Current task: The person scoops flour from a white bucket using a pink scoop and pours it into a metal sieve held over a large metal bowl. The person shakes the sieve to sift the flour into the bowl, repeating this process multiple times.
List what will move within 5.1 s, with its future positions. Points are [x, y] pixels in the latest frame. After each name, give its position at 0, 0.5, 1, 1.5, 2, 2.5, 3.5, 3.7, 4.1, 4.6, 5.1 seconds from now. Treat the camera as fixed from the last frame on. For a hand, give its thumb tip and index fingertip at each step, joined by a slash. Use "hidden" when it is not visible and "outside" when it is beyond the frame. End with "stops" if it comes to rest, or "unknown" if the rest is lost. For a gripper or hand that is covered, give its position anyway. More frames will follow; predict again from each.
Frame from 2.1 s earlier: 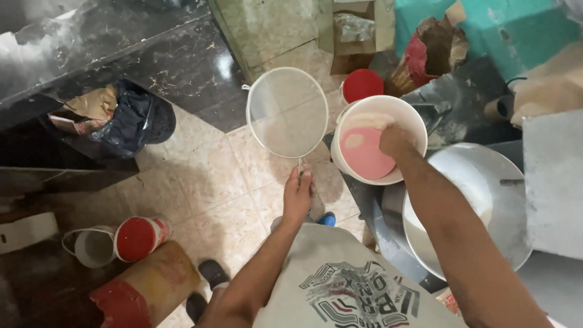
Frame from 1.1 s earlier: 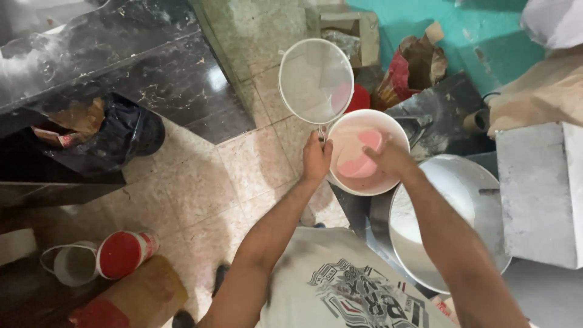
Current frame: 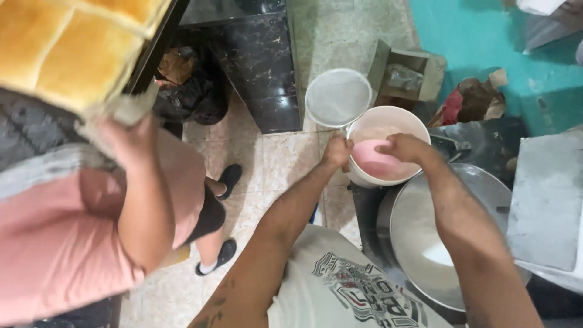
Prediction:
metal mesh sieve: [338, 98] [331, 117] [341, 135] [335, 131] [339, 137] [322, 124] [380, 86] [380, 84] [380, 85] [366, 85] [370, 87]
pink plastic scoop: [374, 159] [378, 162] [386, 155] [389, 152] [386, 150] [391, 149] [391, 133] [387, 129] [385, 124] [389, 143] [384, 136]
left hand: [351, 139]/[347, 144] [355, 147]/[351, 159] [363, 151]/[361, 162] [362, 162]/[353, 167] [324, 173]/[320, 171] [323, 169]/[320, 173] [356, 125]/[343, 126] [356, 121]/[343, 122] [358, 123]/[344, 123] [359, 125]/[346, 128] [359, 125]/[349, 132]
right hand: [378, 147]/[387, 148] [371, 171]/[391, 146] [374, 146]/[400, 133] [372, 142]/[409, 132] [372, 142]/[407, 135] [377, 138]/[400, 149] [398, 142]/[405, 138] [391, 143]/[401, 134] [387, 138]/[385, 122] [394, 153]/[400, 141] [378, 143]/[397, 145]

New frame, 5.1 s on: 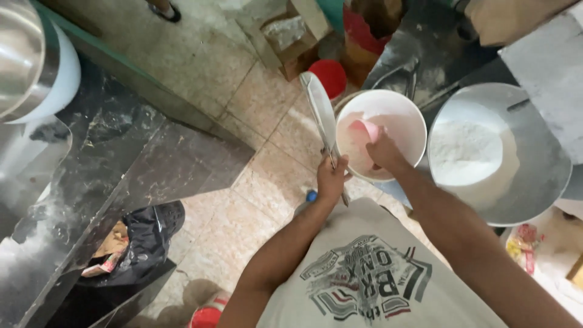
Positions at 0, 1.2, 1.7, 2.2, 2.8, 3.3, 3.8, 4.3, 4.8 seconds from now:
metal mesh sieve: [320, 113] [320, 110] [311, 106] [330, 117] [394, 140] [475, 176] [478, 168] [500, 181] [499, 172]
pink plastic scoop: [365, 134] [365, 138] [402, 131] [425, 140] [491, 169] [534, 195] [551, 207] [569, 220] [560, 196]
left hand: [348, 156]/[342, 166] [346, 157]/[339, 161] [326, 153]/[319, 158] [321, 174]/[319, 170] [380, 214]/[382, 209] [446, 235]/[441, 235] [451, 232]/[445, 217] [453, 225]/[447, 226] [453, 207]/[437, 214]
right hand: [370, 146]/[381, 130] [393, 134]/[395, 123] [432, 139]/[433, 126] [457, 155]/[453, 142] [523, 193]/[513, 179] [559, 223]/[543, 215] unknown

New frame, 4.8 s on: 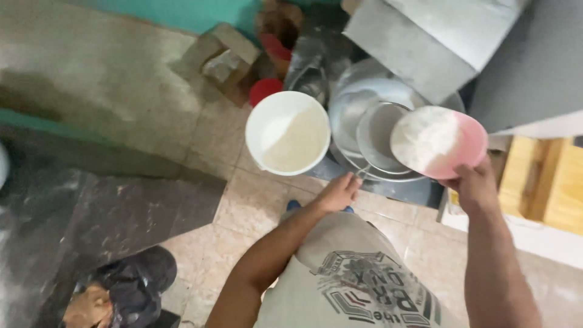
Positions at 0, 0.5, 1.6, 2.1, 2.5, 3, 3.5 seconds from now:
pink plastic scoop: [439, 142] [416, 132] [396, 128] [399, 132] [399, 132] [289, 145] [297, 148]
left hand: [361, 180]/[355, 191] [361, 185]/[357, 181] [358, 187]/[359, 191] [357, 185]/[358, 190] [356, 185]/[357, 192] [358, 198]/[360, 196] [371, 194]/[369, 200]
right hand: [456, 169]/[459, 140] [446, 143]/[446, 114] [429, 143]/[421, 118] [431, 159]/[425, 129] [434, 154]/[436, 127] [309, 139]/[312, 116] [399, 176]/[390, 178]

